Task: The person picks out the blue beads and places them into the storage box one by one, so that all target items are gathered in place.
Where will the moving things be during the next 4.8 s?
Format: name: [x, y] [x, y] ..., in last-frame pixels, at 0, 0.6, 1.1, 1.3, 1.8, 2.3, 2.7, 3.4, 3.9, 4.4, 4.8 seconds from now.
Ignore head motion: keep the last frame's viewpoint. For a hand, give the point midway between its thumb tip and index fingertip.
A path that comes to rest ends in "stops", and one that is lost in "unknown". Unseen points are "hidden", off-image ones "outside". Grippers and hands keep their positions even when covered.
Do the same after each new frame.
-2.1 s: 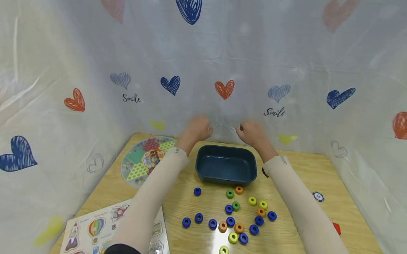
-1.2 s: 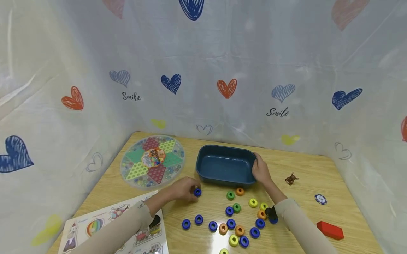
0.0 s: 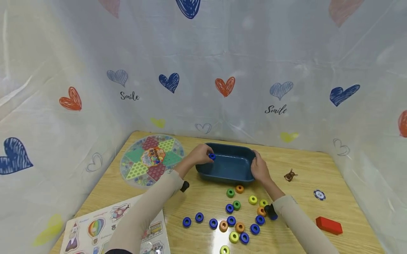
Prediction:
blue ring bead: [199, 217] [199, 217] [199, 217] [199, 217] [199, 217] [199, 217] [199, 219] [205, 197] [214, 164] [213, 167] [213, 167]
left hand: [212, 159] [209, 159] [213, 157] [213, 157] [214, 172] [203, 211] [200, 221] [205, 198] [214, 165] [210, 167] [213, 165]

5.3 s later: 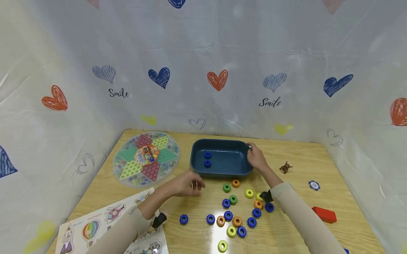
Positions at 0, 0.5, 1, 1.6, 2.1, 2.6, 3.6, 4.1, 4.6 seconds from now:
blue ring bead: [184, 219] [184, 221] [186, 215] [200, 179] [213, 157] [215, 159] stops
left hand: [200, 191] [185, 225] [186, 219] [201, 182] [214, 160] [215, 161] [220, 165] [212, 203] [212, 225]

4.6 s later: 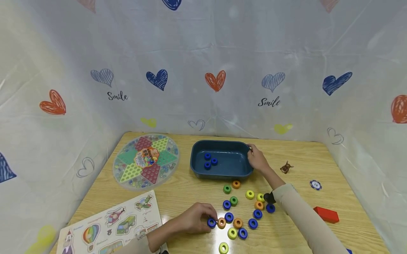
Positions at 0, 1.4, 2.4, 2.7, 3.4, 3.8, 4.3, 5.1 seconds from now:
blue ring bead: [211, 222] [221, 159] stops
blue ring bead: [227, 205] [227, 205] [227, 205] [227, 205] [227, 205] [227, 207] [228, 208] [225, 167]
left hand: [213, 227] [222, 160] [221, 155] [223, 153] [227, 199] [228, 211] [228, 210] [226, 170]

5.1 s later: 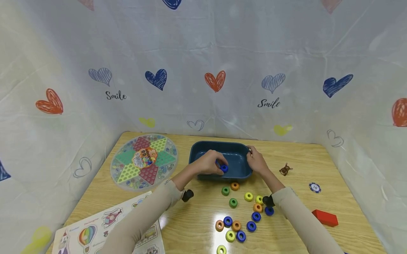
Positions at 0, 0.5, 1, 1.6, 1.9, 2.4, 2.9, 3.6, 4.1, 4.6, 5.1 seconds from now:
blue ring bead: [228, 222] [228, 222] [228, 222] [228, 222] [228, 222] [228, 222] [228, 223] [228, 219] [223, 183] [223, 162] [225, 160]
left hand: [224, 172] [222, 169] [216, 155] [192, 151] stops
right hand: [246, 149] [246, 149] [246, 149] [247, 149] [246, 152] [226, 207] [224, 228] [224, 222] [219, 186] [220, 164] [223, 162]

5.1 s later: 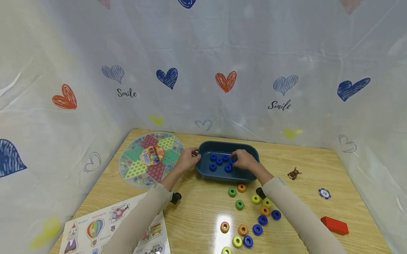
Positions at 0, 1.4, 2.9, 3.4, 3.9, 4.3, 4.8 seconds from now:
blue ring bead: [248, 241] [248, 241] [247, 186] [241, 163] [238, 158] stops
right hand: [231, 163] [246, 234] [244, 190] [238, 165] [237, 159] [238, 158] [242, 163]

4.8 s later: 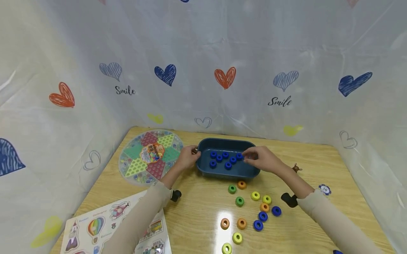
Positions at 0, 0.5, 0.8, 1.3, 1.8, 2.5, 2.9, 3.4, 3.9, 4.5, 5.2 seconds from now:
blue ring bead: [258, 225] [258, 225] [258, 225] [259, 226] [257, 221] [243, 163] [239, 161] [239, 165] stops
right hand: [242, 160] [253, 206] [255, 226] [255, 231] [252, 224] [240, 165] [236, 163] [238, 164] [256, 182] [258, 213] [259, 221]

